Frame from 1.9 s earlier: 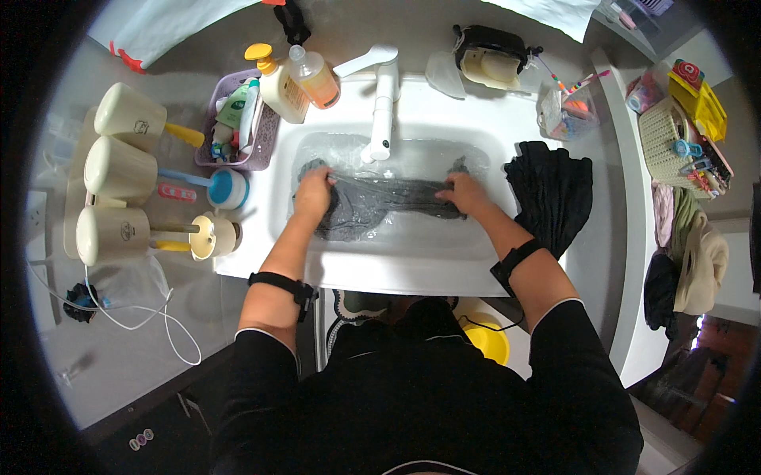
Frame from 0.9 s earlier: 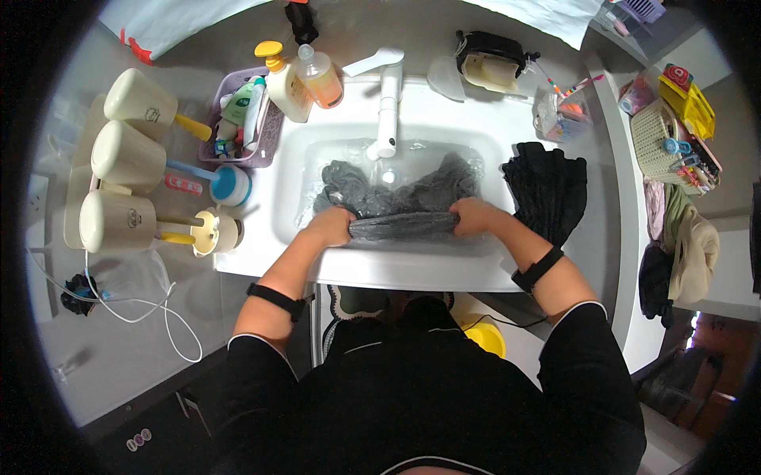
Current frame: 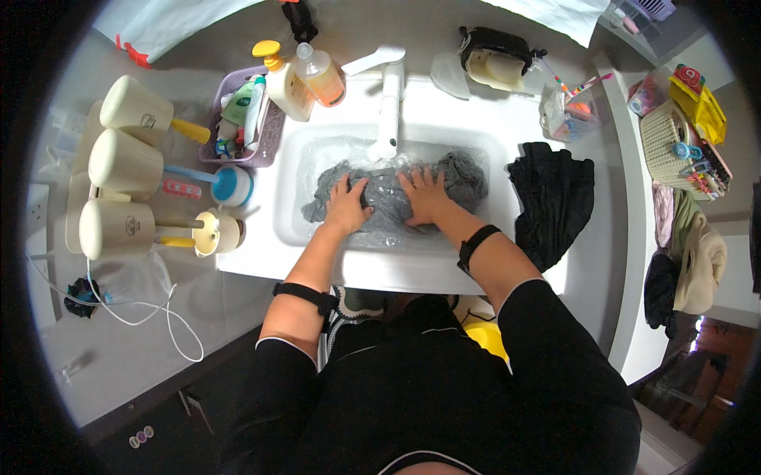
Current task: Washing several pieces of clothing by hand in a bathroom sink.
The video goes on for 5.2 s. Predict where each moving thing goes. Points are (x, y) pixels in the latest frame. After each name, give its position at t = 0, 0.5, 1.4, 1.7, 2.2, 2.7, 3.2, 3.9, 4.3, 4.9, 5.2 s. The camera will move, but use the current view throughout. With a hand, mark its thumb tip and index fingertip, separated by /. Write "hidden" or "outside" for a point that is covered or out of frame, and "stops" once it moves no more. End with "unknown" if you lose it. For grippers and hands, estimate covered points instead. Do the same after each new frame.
heather gray garment: (392, 199) (396, 199) (450, 184) (452, 185) (427, 187) (421, 190) (444, 184) (439, 181) (418, 179) (438, 209) (438, 211)
left hand: (368, 206)/(364, 175) (387, 227)/(381, 177) (441, 178)/(458, 151) (450, 184)/(456, 167) (412, 169)/(427, 170) (408, 180)/(418, 189) (431, 208)/(427, 155) (424, 151)/(444, 158) (443, 159)/(457, 172) (456, 183)/(448, 196) (454, 181)/(445, 190)
right hand: (410, 216)/(402, 174) (413, 210)/(412, 191) (474, 158)/(445, 178) (462, 152)/(435, 155) (441, 161)/(447, 156) (436, 165)/(442, 157) (453, 174)/(434, 189) (462, 160)/(474, 157) (422, 195)/(419, 192) (404, 246)/(411, 245) (408, 242)/(414, 240)

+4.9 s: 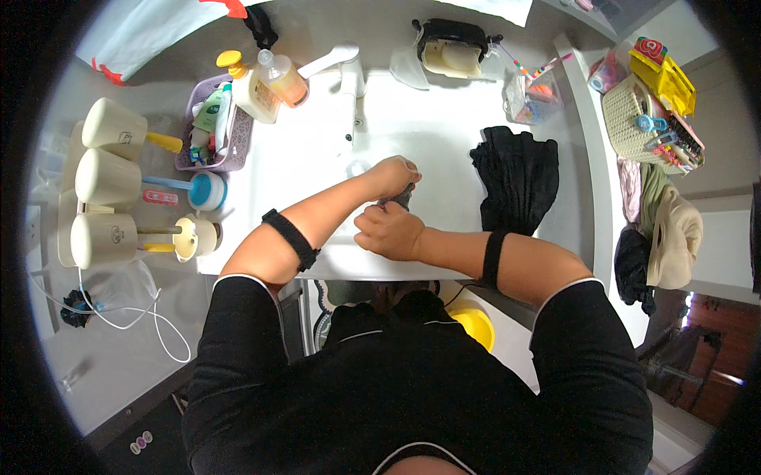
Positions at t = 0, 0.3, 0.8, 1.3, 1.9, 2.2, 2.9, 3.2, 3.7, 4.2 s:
heather gray garment: (402, 198) (403, 200) (395, 188) (521, 209) (633, 308) (640, 324) stops
black garment: (517, 176) (517, 176) (517, 176) (517, 176) (517, 176) (517, 176) (496, 179) (397, 165) (319, 203) (317, 215)
blue-gray garment: hidden hidden hidden hidden hidden hidden hidden (437, 161) (380, 187) (365, 186)
left hand: (418, 172)/(412, 185) (418, 171)/(410, 179) (376, 148)/(390, 159) (520, 160)/(524, 169) (580, 234)/(579, 230) (530, 210)/(531, 205) (386, 194)/(388, 189) (395, 175)/(375, 164) (311, 178)/(293, 147) (292, 185)/(300, 158)
right hand: (370, 236)/(376, 235) (376, 232)/(382, 230) (406, 182)/(425, 174) (531, 258)/(552, 214) (631, 337)/(654, 308) (627, 312)/(632, 307) (493, 189)/(525, 175) (399, 199)/(424, 169) (424, 176)/(424, 167) (429, 163)/(425, 145)

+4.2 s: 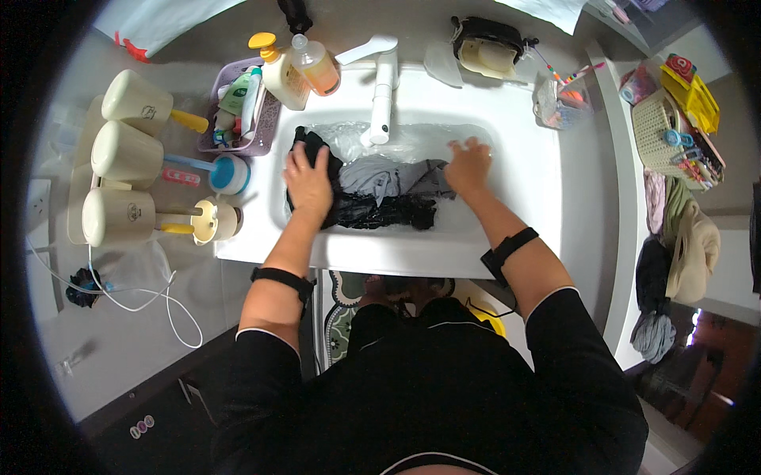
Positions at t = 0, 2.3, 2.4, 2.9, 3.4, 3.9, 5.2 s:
blue-gray garment: (392, 179) (398, 177) (396, 179) (409, 172) (416, 179) (407, 165) (409, 163)
left hand: (318, 173)/(328, 147) (324, 158)/(323, 155) (310, 156)/(312, 157) (372, 175)/(379, 157) (358, 170)/(364, 159) (329, 145)/(326, 136) (395, 183)/(399, 171)
right hand: (458, 160)/(454, 142) (461, 138)/(466, 149) (465, 137)/(476, 144) (433, 180)/(435, 168) (463, 183)/(456, 181) (475, 136)/(471, 131) (435, 201)/(436, 189)

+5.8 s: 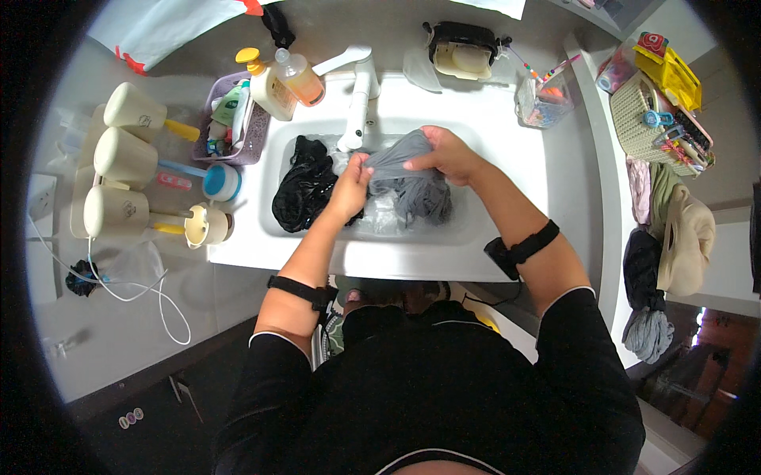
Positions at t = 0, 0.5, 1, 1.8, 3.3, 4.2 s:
blue-gray garment: (407, 176) (387, 186) (355, 194) (392, 181) (393, 179) (393, 193)
left hand: (369, 166)/(370, 161) (334, 169)/(328, 167) (274, 183)/(281, 188) (342, 160)/(341, 164) (378, 155)/(381, 162) (368, 192)/(361, 177)
right hand: (407, 157)/(402, 144) (436, 161)/(448, 149) (416, 182)/(421, 181) (429, 154)/(439, 148) (424, 137)/(433, 141) (403, 176)/(409, 163)

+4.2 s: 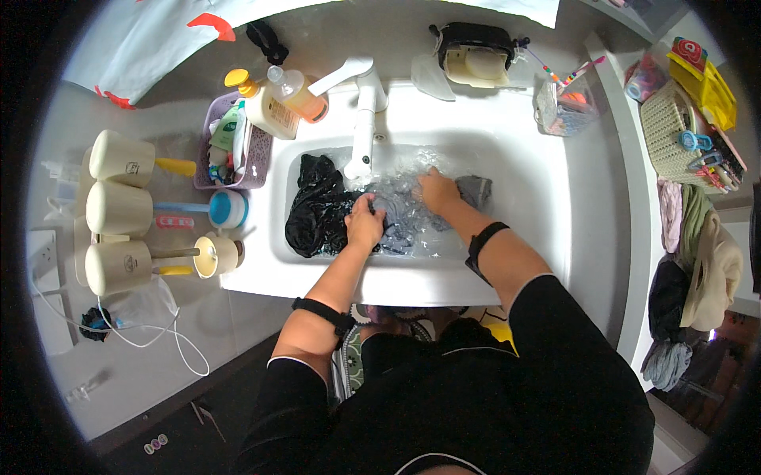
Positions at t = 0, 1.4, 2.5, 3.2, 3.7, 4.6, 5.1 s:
blue-gray garment: (407, 210) (403, 200) (410, 218) (411, 212) (426, 219) (401, 205) (391, 199)
left hand: (380, 211)/(372, 195) (385, 217)/(364, 185) (390, 170)/(411, 172) (375, 174)/(383, 183) (387, 166)/(409, 168) (415, 213)/(402, 208) (312, 189)/(314, 182)
right hand: (416, 192)/(421, 177) (413, 207)/(401, 191) (396, 172)/(408, 169) (408, 189)/(416, 172) (379, 183)/(391, 179) (408, 194)/(415, 192) (470, 146)/(477, 147)

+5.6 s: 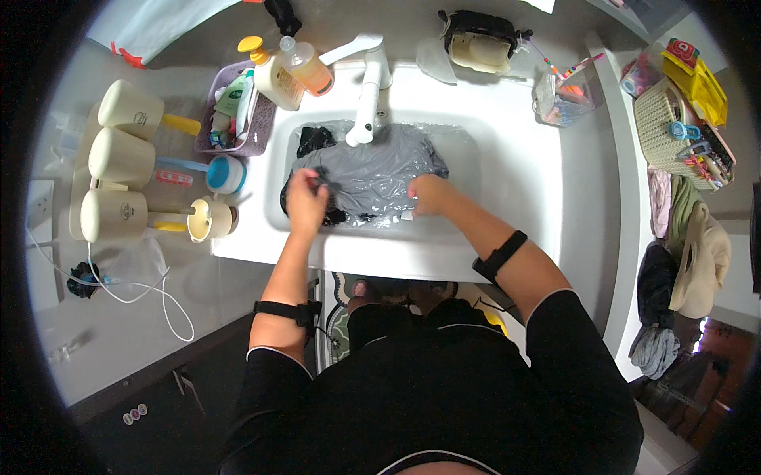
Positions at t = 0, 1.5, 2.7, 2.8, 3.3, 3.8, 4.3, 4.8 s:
blue-gray garment: (375, 172) (388, 180) (413, 164) (415, 167) (416, 183) (430, 173) (427, 128) (417, 169)
left hand: (325, 185)/(314, 175) (344, 203)/(352, 169) (398, 215)/(422, 194) (396, 220)/(417, 199) (363, 199)/(366, 193) (381, 145)/(368, 143) (395, 37)/(382, 30) (387, 204)/(382, 162)
right hand: (417, 202)/(417, 197) (458, 168)/(448, 158) (450, 206)/(437, 191) (451, 212)/(439, 196) (483, 169)/(467, 169) (482, 130)/(482, 113) (411, 46)/outside (430, 127)/(438, 113)

